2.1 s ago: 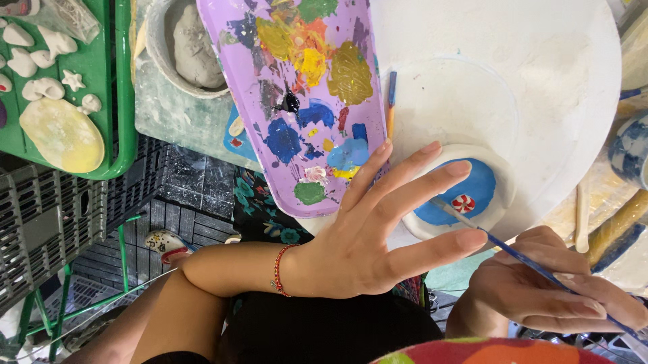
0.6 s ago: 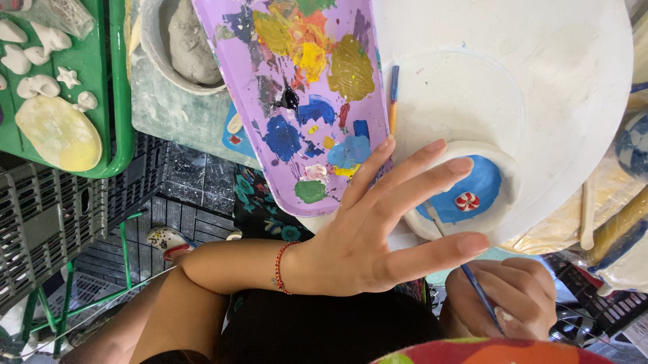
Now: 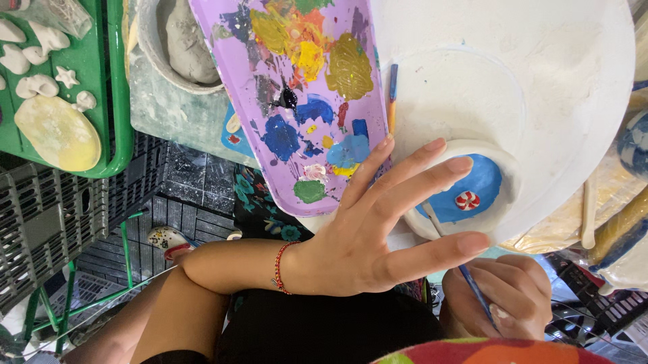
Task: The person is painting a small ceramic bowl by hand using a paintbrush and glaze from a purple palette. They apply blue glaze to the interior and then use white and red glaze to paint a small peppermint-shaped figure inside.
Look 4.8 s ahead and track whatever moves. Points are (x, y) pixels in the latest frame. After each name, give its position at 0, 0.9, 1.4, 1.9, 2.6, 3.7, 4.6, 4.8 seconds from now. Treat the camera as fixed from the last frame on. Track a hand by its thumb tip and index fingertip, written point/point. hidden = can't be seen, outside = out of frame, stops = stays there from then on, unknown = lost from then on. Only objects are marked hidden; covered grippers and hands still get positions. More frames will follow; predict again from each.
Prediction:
small white ceramic bowl with blue interior: (463, 190) (462, 189) (459, 189) (460, 191) (458, 192) (458, 192) (446, 196) (456, 212)
long blue-handled paintbrush: (470, 279) (476, 274) (495, 277) (493, 276) (468, 279) (482, 280) (523, 294) (523, 302)
left hand: (448, 254)/(484, 244) (441, 250)/(479, 241) (437, 252)/(480, 243) (440, 259)/(475, 243) (441, 258)/(468, 244) (446, 255)/(468, 240) (438, 253)/(465, 202) (435, 256)/(467, 270)
right hand: (446, 253)/(485, 274) (487, 288)/(521, 296) (558, 329)/(521, 277) (552, 332)/(521, 279) (465, 255)/(486, 273) (527, 318)/(512, 277) (589, 342)/(564, 291) (595, 351)/(578, 297)

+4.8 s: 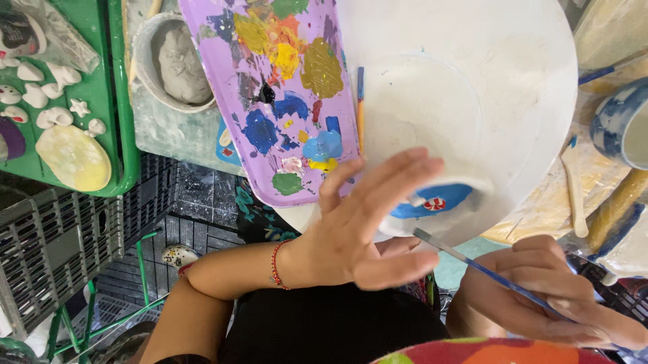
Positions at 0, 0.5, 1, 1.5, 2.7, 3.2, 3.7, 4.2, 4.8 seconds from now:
small white ceramic bowl with blue interior: (433, 200) (447, 206) stops
long blue-handled paintbrush: (516, 288) (520, 285) (530, 278) (538, 280) (538, 293) (527, 295) (536, 292) (536, 291) (529, 300)
left hand: (421, 246)/(441, 252) (409, 234)/(438, 262) (425, 262)/(441, 262) (421, 266)/(439, 267) (422, 265)/(440, 273) (425, 257)/(444, 277) (426, 250)/(443, 278) (425, 262)/(445, 275) (426, 261)/(444, 276)
right hand: (589, 332)/(570, 279) (561, 314)/(545, 270) (557, 306)/(552, 264) (584, 305)/(571, 263) (543, 273)/(574, 319) (571, 327)/(567, 289) (542, 285)/(583, 326) (548, 298)/(592, 327) (553, 328)/(603, 313)

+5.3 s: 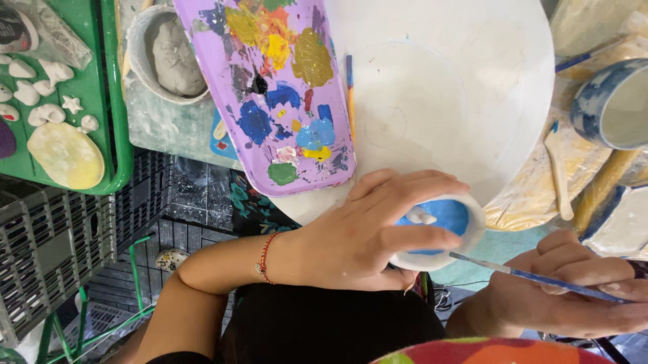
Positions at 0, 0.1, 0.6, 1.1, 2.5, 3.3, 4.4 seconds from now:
small white ceramic bowl with blue interior: (432, 226) (434, 217) (437, 183) (434, 194) stops
long blue-handled paintbrush: (552, 281) (558, 281) (520, 262) (525, 253) (537, 201) (546, 226) (525, 253)
left hand: (409, 281)/(449, 245) (413, 273)/(451, 229) (429, 239)/(440, 183) (435, 250)/(426, 185) (431, 252)/(423, 189) (432, 255)/(426, 189) (435, 251)/(425, 188)
right hand: (622, 296)/(598, 267) (614, 296)/(624, 263) (570, 332)/(553, 281) (570, 272)/(601, 279) (592, 220)/(564, 197) (580, 231)/(646, 248) (563, 288)/(557, 269)

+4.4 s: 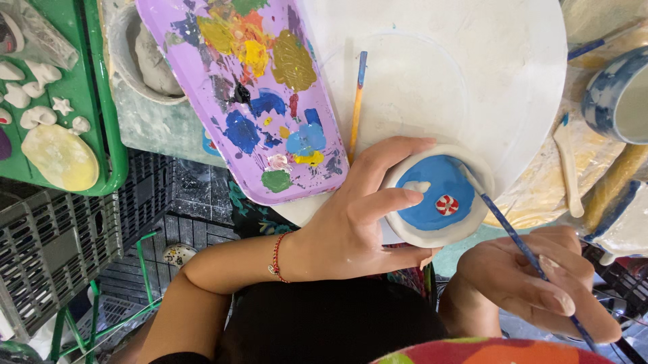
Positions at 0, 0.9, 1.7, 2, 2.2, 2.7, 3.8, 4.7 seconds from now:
small white ceramic bowl with blue interior: (437, 195) (439, 174) (448, 220) (445, 219) (444, 219) (443, 218) (448, 217) (450, 219)
long blue-handled paintbrush: (530, 257) (557, 269) (570, 233) (552, 216) (549, 210) (552, 220) (547, 254) (542, 252)
left hand: (435, 255)/(422, 193) (448, 232)/(445, 181) (447, 285)/(408, 174) (444, 288)/(404, 179) (442, 288)/(406, 181) (440, 290)/(410, 185) (446, 289)/(415, 185) (451, 287)/(417, 188)
right hand: (569, 294)/(563, 274) (579, 261)/(629, 312) (644, 261)/(626, 231) (617, 228)/(591, 210) (608, 223)/(578, 210) (600, 236)/(576, 216) (585, 282)/(574, 255) (586, 280)/(572, 257)

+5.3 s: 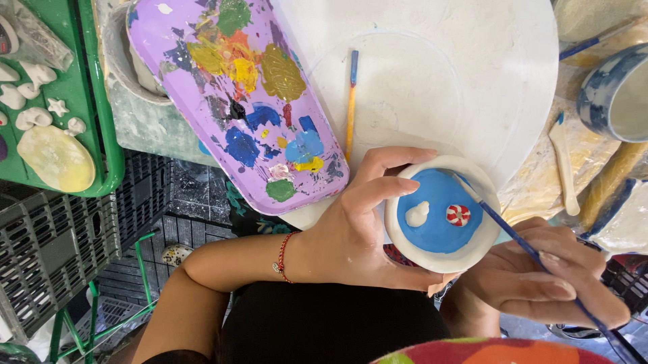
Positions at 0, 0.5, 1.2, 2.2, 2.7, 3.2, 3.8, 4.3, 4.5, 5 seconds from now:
small white ceramic bowl with blue interior: (441, 213) (441, 212) (434, 190) (442, 210) (443, 209) (449, 216) (427, 232) (437, 234) stops
long blue-handled paintbrush: (535, 255) (517, 265) (600, 267) (453, 190) (452, 195) (505, 203) (609, 278) (539, 264) stops
left hand: (444, 282)/(407, 184) (446, 283)/(405, 183) (441, 245)/(457, 185) (429, 249)/(438, 210) (431, 251)/(444, 212) (423, 262)/(443, 220) (428, 301)/(383, 229) (443, 303)/(388, 219) (439, 302)/(393, 214) (439, 301)/(398, 209)
right hand: (573, 284)/(562, 261) (543, 303)/(541, 277) (609, 284)/outside (449, 181)/(440, 170) (445, 195)/(460, 173) (486, 186)/(493, 179) (630, 311)/outside (579, 307)/(597, 287) (585, 309)/(581, 269) (588, 305)/(572, 264)

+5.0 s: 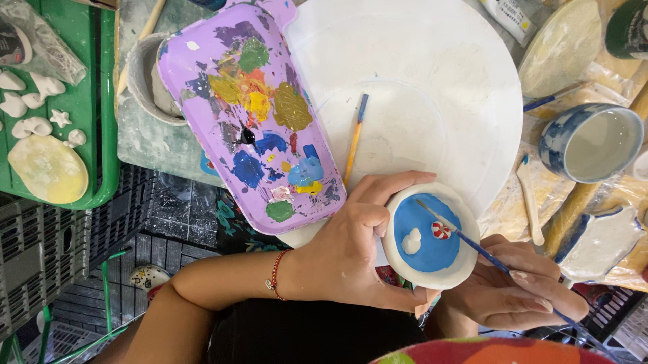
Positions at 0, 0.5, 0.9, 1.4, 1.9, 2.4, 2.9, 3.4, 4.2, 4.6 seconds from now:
long blue-handled paintbrush: (508, 271) (515, 269) (517, 267) (522, 266) (524, 273) (519, 276) (503, 280) (491, 280) (482, 283) (486, 300)
left hand: (430, 301)/(401, 214) (437, 302)/(398, 215) (436, 300)/(398, 215) (435, 297)/(397, 216) (438, 301)/(396, 220) (437, 299)/(399, 216) (437, 300)/(402, 214) (440, 300)/(404, 219) (444, 294)/(407, 217) (441, 291)/(406, 218)
right hand: (552, 308)/(538, 274) (551, 296)/(533, 265) (554, 293)/(538, 258) (556, 289)/(539, 256) (554, 296)/(541, 267) (552, 304)/(542, 274) (543, 323)/(532, 288) (522, 329)/(512, 292) (498, 340)/(501, 304) (513, 344)/(517, 316)

